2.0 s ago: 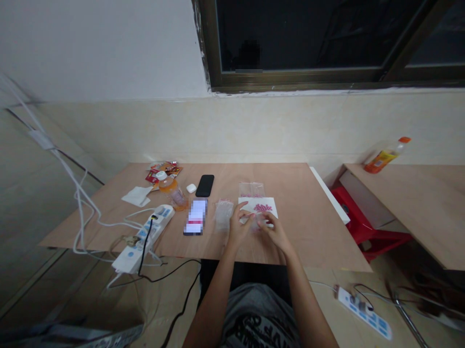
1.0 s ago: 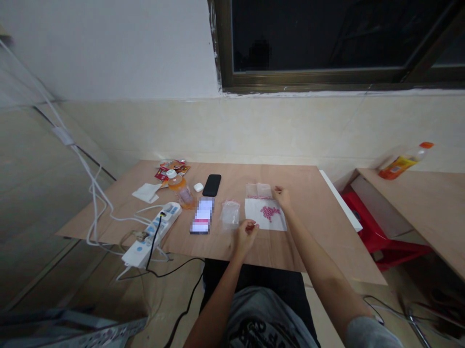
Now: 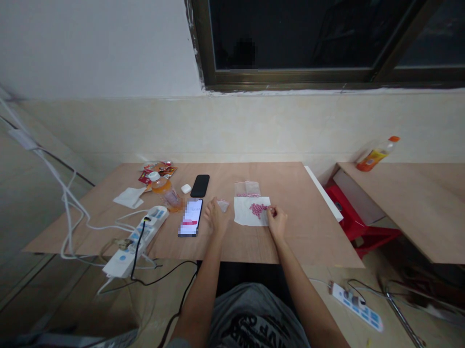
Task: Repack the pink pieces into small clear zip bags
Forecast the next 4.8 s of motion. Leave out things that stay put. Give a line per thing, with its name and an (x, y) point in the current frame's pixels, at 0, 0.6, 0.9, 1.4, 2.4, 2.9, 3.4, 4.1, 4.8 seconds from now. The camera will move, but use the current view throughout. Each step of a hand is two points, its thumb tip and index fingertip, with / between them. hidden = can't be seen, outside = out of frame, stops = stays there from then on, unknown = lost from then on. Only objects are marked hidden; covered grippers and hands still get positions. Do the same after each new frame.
small clear zip bag: (222, 208) (225, 208) (240, 211) (244, 214) stops
left hand: (227, 206)/(216, 198) (231, 209)/(220, 197) (246, 215)/(238, 202) (251, 219)/(244, 205) stops
right hand: (270, 209)/(267, 209) (269, 209)/(267, 210) (267, 209)/(265, 209) (261, 219)/(261, 218) (255, 215)/(253, 217) (257, 216)/(257, 216) (259, 216)/(259, 216) stops

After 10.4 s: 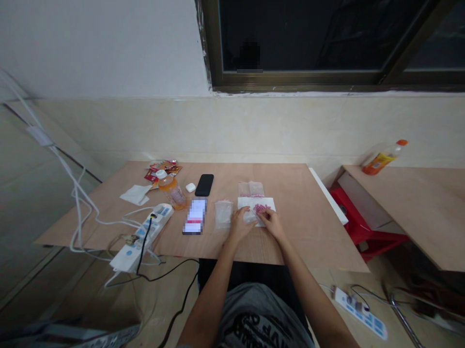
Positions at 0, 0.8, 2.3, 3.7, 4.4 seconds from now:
right hand: (259, 214)/(258, 215) (273, 208)/(271, 206) unknown

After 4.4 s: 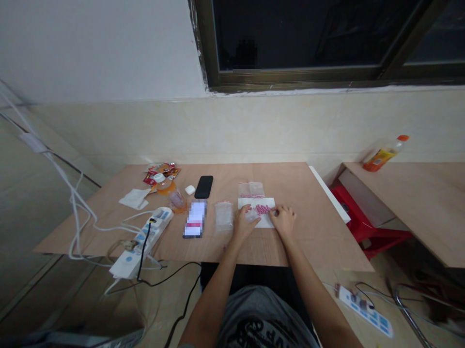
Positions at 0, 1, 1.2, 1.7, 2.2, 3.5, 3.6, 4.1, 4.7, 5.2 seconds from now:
left hand: (259, 220)/(251, 206) (259, 220)/(251, 206) (259, 220)/(251, 206) (259, 219)/(251, 206) (259, 220)/(251, 206) (253, 205)/(254, 208) (254, 206)/(253, 209) (258, 208)/(256, 211) (256, 207)/(258, 209) (254, 204)/(257, 207)
right hand: (272, 211)/(273, 212) (273, 211)/(273, 209) (273, 211)/(273, 211) (273, 211)/(273, 210) (270, 209)/(270, 211) (264, 206)/(263, 210) (263, 206)/(264, 212) (261, 208)/(260, 211) (263, 205)/(262, 209) (262, 206)/(261, 206)

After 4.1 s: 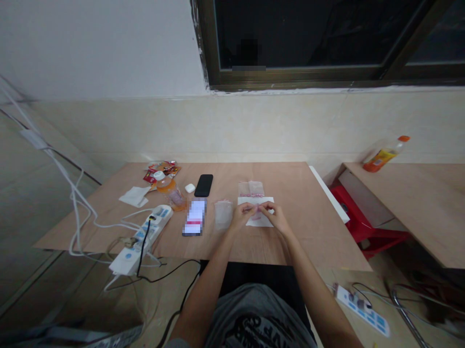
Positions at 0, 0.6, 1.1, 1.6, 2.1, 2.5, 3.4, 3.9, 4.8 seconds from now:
small clear zip bag: (257, 213) (257, 212) (258, 210) (260, 185) (254, 186) stops
left hand: (257, 207)/(256, 209) (256, 206)/(257, 208) (253, 203)/(256, 206) (246, 209)/(245, 206) (246, 212)/(247, 213) (247, 212)/(247, 213) (234, 205)/(219, 199) stops
right hand: (260, 207)/(259, 210) (262, 204)/(261, 208) (262, 205)/(260, 205) (262, 188)/(264, 193) (256, 187)/(258, 187) unknown

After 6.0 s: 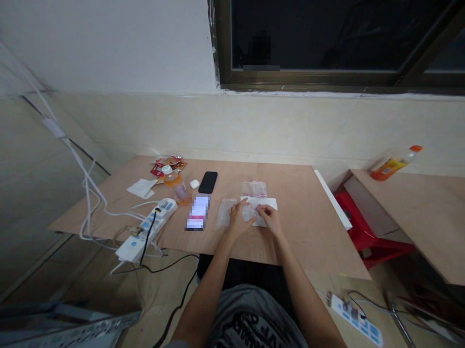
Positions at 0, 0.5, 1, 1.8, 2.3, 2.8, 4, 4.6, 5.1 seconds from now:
right hand: (258, 208)/(257, 211) (268, 210)/(268, 211) (272, 211)/(272, 210) (272, 210)/(272, 212) (271, 209)/(271, 211) (261, 208)/(259, 211) (273, 211)/(272, 209) (273, 210)/(273, 210) (266, 206)/(265, 208)

